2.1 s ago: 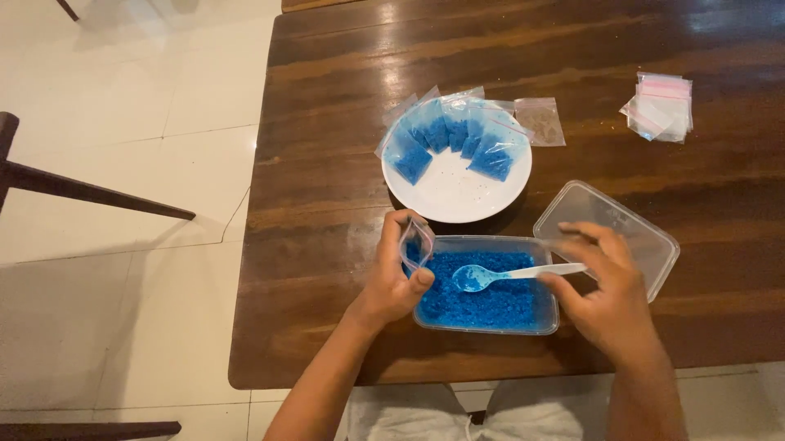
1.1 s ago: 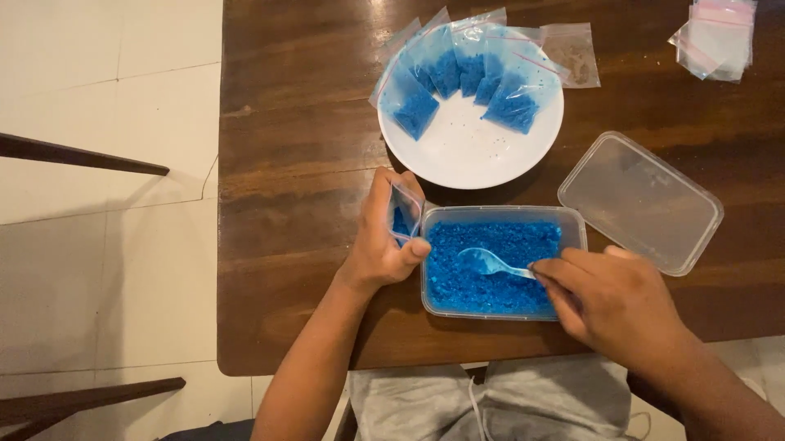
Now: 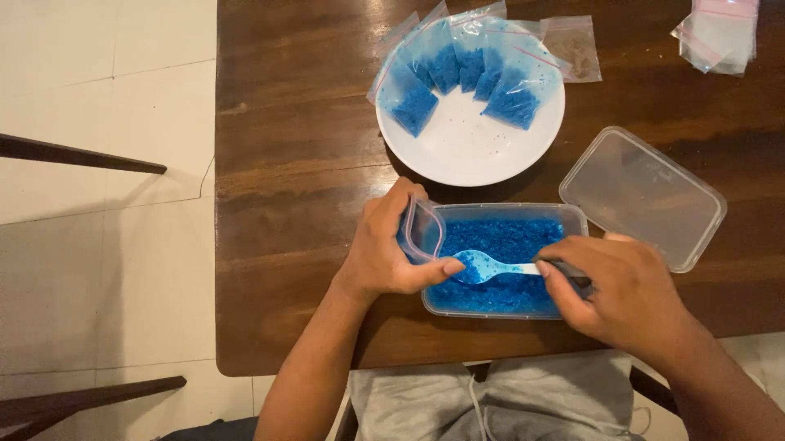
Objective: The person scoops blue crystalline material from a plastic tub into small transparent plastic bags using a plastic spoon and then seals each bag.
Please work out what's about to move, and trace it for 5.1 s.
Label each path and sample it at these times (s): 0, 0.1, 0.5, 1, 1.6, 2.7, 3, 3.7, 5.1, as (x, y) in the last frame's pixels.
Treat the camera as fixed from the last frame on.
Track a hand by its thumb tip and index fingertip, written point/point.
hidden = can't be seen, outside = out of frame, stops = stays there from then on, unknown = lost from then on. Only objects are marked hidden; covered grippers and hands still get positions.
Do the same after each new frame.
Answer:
white plastic spoon: (520, 268) (521, 268) (578, 230) (530, 238) (458, 252) (454, 195) (435, 214) (461, 215) (525, 293)
small zip bag of blue crystals: (421, 232) (424, 231) (432, 235) (437, 236) (419, 247) (411, 279) (400, 277) (393, 287) (414, 242)
left hand: (460, 269)/(426, 221) (463, 271)/(430, 218) (474, 275)/(438, 215) (487, 275)/(447, 214) (452, 280)/(437, 231) (412, 291)/(451, 260) (385, 284)/(431, 273) (375, 288)/(426, 280) (456, 267)/(422, 234)
right hand: (545, 268)/(540, 264) (545, 268)/(540, 263) (617, 228)/(614, 225) (553, 244)/(556, 237) (463, 269)/(438, 225) (450, 163)/(457, 189) (428, 196)/(426, 212) (477, 180)/(462, 201) (567, 288)/(543, 307)

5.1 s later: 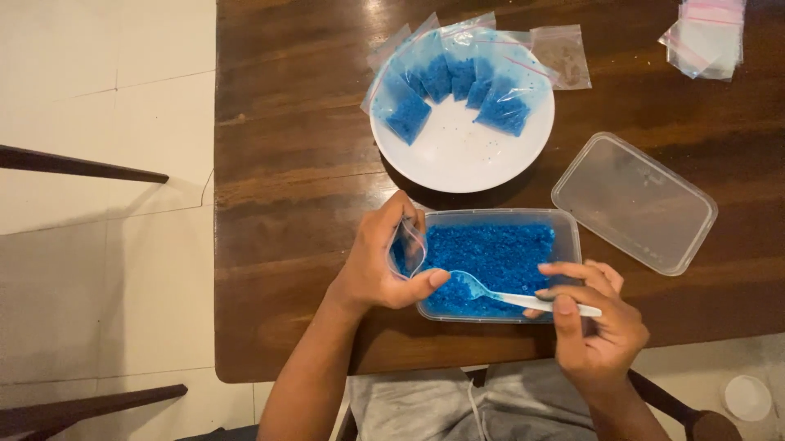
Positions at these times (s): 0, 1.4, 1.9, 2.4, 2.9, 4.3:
white plastic spoon: (518, 299) (520, 281) (522, 283) (543, 259) (537, 236) (524, 232)
left hand: (447, 274)/(415, 242) (460, 286)/(414, 240) (460, 287)/(417, 239) (459, 284)/(421, 236) (465, 281)/(420, 231) (463, 297)/(424, 251)
right hand: (557, 293)/(536, 312) (562, 259)/(539, 278) (565, 258)/(537, 288) (598, 231)/(572, 256) (614, 208)/(569, 226) (590, 217)/(555, 218)

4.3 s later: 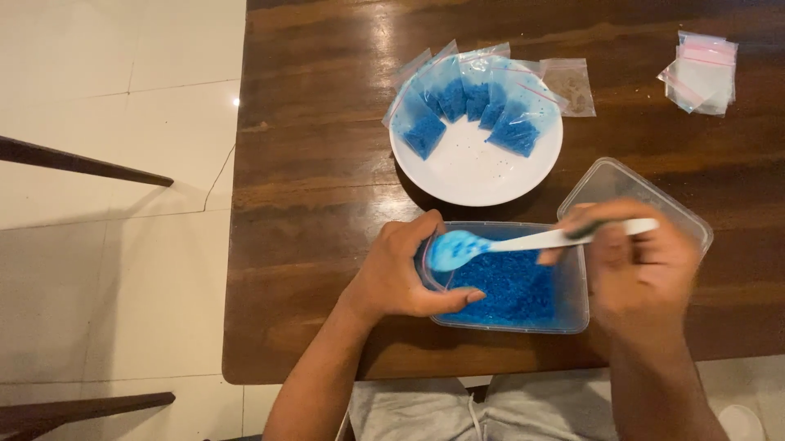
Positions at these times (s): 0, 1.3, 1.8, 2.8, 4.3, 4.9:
white plastic spoon: (540, 240) (676, 262) (653, 267) (637, 262) (651, 269) (562, 264)
small zip bag of blue crystals: (433, 261) (507, 262) (497, 264) (495, 271) (480, 253) (478, 250)
left hand: (479, 300)/(441, 257) (543, 303)/(507, 241) (525, 310)/(499, 245) (527, 305)/(490, 251) (519, 289)/(473, 243) (533, 299)/(469, 222)
right hand: (603, 227)/(569, 228) (773, 262)/(710, 274) (733, 268)/(679, 276) (710, 275)/(657, 268) (728, 267)/(676, 278) (687, 243)/(699, 216)

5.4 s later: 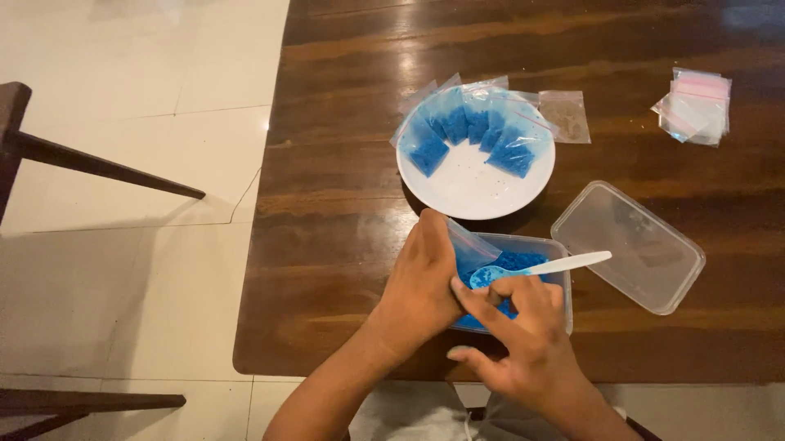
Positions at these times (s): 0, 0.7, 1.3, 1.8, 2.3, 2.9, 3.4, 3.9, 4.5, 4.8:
small zip bag of blue crystals: (469, 252) (484, 251) (460, 258) (456, 261) (455, 263) (477, 268) (489, 265) (489, 277) (510, 291) (510, 282)
left hand: (498, 275)/(450, 251) (495, 270)/(462, 249) (485, 306)/(447, 236) (487, 314)/(442, 232) (491, 312)/(444, 229) (475, 269)/(457, 253) (501, 299)/(488, 265) (517, 326)/(512, 260) (516, 334)/(527, 262) (515, 322)/(522, 268)
right hand: (452, 350)/(457, 286) (472, 346)/(471, 295) (501, 308)/(502, 304) (503, 302)/(502, 288) (497, 304)/(489, 270) (496, 282)/(495, 262) (524, 249)/(510, 250) (513, 267)/(505, 267) (547, 266)/(536, 259) (548, 262)/(530, 254)

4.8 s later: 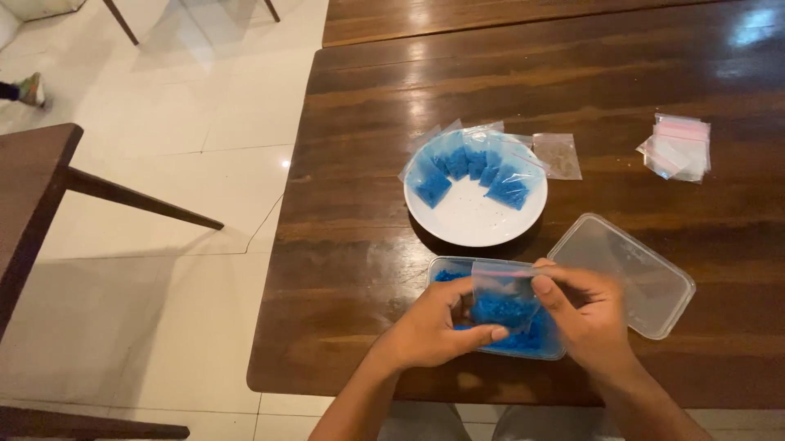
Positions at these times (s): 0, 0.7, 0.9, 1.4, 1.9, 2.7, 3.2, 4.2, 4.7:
small zip bag of blue crystals: (503, 298) (493, 304) (493, 305) (499, 313) (501, 310) (490, 281) (435, 191) (436, 203) (436, 203)
empty clear zip bag: (666, 156) (666, 156) (666, 156) (666, 156) (666, 156) (666, 156) (666, 156) (670, 158) (619, 128)
left hand: (506, 331)/(514, 286) (469, 276)/(478, 287) (470, 278)/(477, 293) (490, 290)/(489, 294) (485, 289)/(492, 289) (473, 266)/(475, 273) (428, 183)/(424, 194) (380, 200)/(379, 207) (380, 196)/(387, 198)
right hand: (537, 280)/(522, 274) (523, 284)/(505, 276) (523, 284)/(505, 284) (525, 290)/(508, 292) (521, 293)/(512, 294) (528, 281)/(517, 268) (641, 199)/(638, 188) (678, 164)/(683, 158) (652, 123)/(654, 124)

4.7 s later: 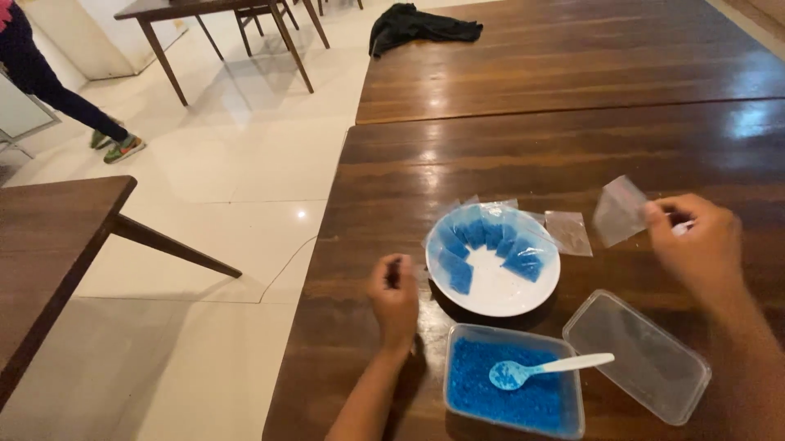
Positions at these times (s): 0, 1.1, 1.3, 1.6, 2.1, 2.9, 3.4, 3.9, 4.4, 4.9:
empty clear zip bag: (621, 212) (564, 296) (560, 303) (560, 304) (560, 308) (560, 329) (591, 333) (550, 301) (522, 269) (525, 270)
left hand: (405, 261)/(411, 262) (548, 273)/(534, 293) (546, 277)/(539, 294) (544, 279)/(535, 294) (541, 279)/(542, 290) (375, 244)/(330, 182) (389, 200)/(355, 181) (543, 288)/(533, 293) (527, 277)/(525, 300) (526, 286)/(514, 305)
right hand: (650, 210)/(653, 210) (547, 297)/(548, 291) (559, 295)/(546, 289) (559, 289)/(555, 295) (558, 306)/(558, 296) (600, 336)/(618, 349) (627, 337)/(627, 344) (556, 302)/(557, 313) (526, 311)/(534, 305) (535, 300)/(536, 310)

